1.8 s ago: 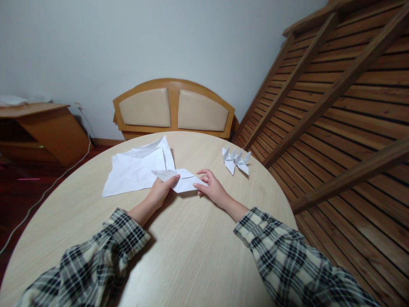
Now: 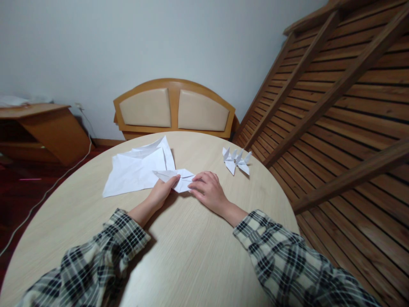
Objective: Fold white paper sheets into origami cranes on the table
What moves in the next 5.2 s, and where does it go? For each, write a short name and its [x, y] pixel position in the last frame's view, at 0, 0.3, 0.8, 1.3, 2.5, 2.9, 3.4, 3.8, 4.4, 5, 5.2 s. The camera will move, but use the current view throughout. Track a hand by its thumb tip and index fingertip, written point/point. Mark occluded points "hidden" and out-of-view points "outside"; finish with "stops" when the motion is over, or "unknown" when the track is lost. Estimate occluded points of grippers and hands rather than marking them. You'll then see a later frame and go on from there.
partly folded white origami paper: [181, 180] [182, 179] [183, 178] [182, 176] [190, 184] stops
left hand: [181, 177]/[182, 176] [181, 176]/[182, 177] [182, 175]/[185, 177] [189, 185]/[190, 181] [189, 184]/[186, 185] [187, 181]/[186, 180] [185, 179]/[186, 184] [187, 182]/[188, 183] stops
right hand: [190, 191]/[189, 189] [192, 187]/[189, 187] [195, 184]/[193, 184] [196, 184]/[194, 184] [200, 176]/[200, 173] [194, 182]/[195, 184] [193, 183]/[193, 184] [194, 183]/[194, 184] [193, 184]/[194, 185] [192, 185]/[195, 182] [193, 184]/[197, 177]

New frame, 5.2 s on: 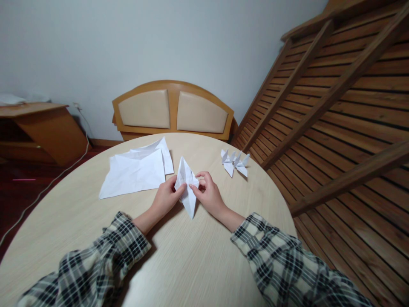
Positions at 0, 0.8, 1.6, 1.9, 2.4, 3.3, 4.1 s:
partly folded white origami paper: [187, 185] [187, 182] [188, 183] [190, 183] [189, 180] [185, 178] [188, 176]
left hand: [185, 184]/[185, 186] [184, 181]/[180, 179] [185, 183]/[183, 182] [187, 185]/[183, 190] [188, 185]/[184, 192] [184, 178]/[183, 188] [186, 182]/[188, 187]
right hand: [191, 186]/[195, 178] [190, 186]/[197, 179] [191, 184]/[194, 185] [193, 185]/[195, 185] [191, 187]/[191, 183] [185, 192]/[182, 185] [190, 186]/[191, 177]

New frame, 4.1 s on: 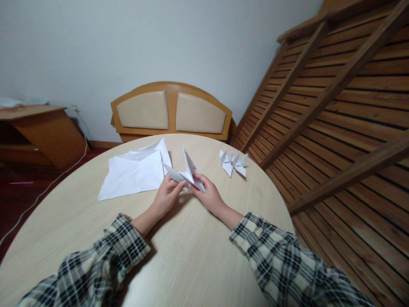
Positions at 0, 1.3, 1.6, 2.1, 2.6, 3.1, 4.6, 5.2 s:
left hand: [185, 182]/[187, 187] [184, 184]/[185, 183] [184, 182]/[186, 185] [188, 189]/[187, 193] [187, 190]/[185, 189] [185, 190]/[183, 188] [190, 192]/[190, 189] [189, 192]/[189, 190]
right hand: [189, 186]/[190, 177] [196, 189]/[185, 177] [196, 189]/[187, 177] [189, 193]/[184, 177] [188, 194]/[181, 183] [187, 193]/[184, 188] [191, 188]/[192, 182] [190, 189]/[189, 179]

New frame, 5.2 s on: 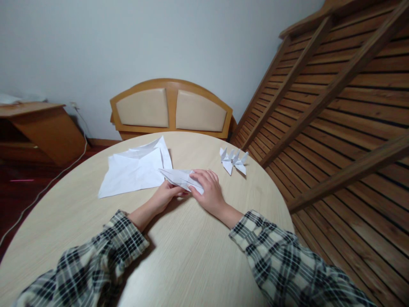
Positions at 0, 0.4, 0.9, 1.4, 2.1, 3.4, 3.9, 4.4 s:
partly folded white origami paper: [182, 179] [181, 179] [179, 180] [179, 181] [179, 182] [182, 188] [182, 191] [182, 194]
left hand: [189, 189]/[189, 188] [189, 189]/[190, 186] [187, 187]/[187, 186] [188, 187]/[189, 185] [188, 188]/[189, 184] [185, 181]/[186, 184] [185, 181]/[185, 186] [182, 177]/[186, 184]
right hand: [189, 187]/[189, 177] [190, 185]/[186, 180] [186, 190]/[183, 182] [191, 185]/[186, 183] [190, 185]/[186, 184] [188, 184]/[196, 195] [186, 189]/[191, 198] [185, 193]/[194, 202]

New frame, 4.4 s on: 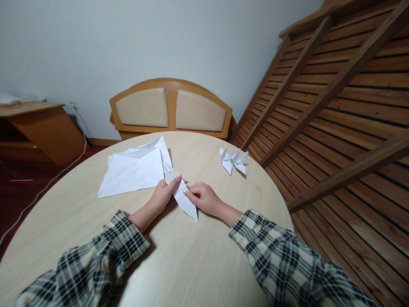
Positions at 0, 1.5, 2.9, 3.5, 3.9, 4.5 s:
partly folded white origami paper: [181, 194] [182, 201] [187, 184] [188, 182] [187, 184] [188, 186]
left hand: [182, 177]/[186, 184] [172, 170]/[178, 175] [185, 180]/[185, 190] [185, 177]/[183, 188] [187, 181]/[182, 191] [187, 185]/[185, 192]
right hand: [184, 192]/[194, 202] [185, 201]/[198, 205] [190, 183]/[194, 194] [191, 182]/[196, 193] [191, 182]/[195, 193] [187, 185]/[190, 192]

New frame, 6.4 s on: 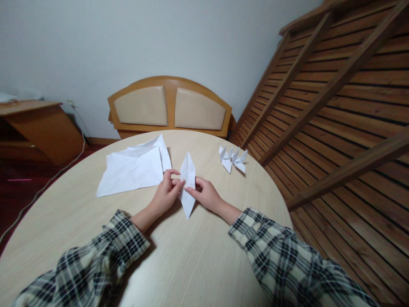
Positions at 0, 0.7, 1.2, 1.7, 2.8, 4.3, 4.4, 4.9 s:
left hand: [185, 182]/[179, 176] [186, 179]/[182, 189] [181, 176]/[178, 188] [179, 173]/[177, 183] [182, 177]/[180, 185] [184, 180]/[182, 189] [184, 181]/[182, 190] [183, 176]/[181, 188]
right hand: [185, 187]/[184, 186] [190, 180]/[193, 189] [189, 182]/[193, 192] [186, 186]/[196, 195] [192, 188]/[185, 185] [189, 181]/[193, 185] [189, 181]/[193, 185] [190, 182]/[197, 177]

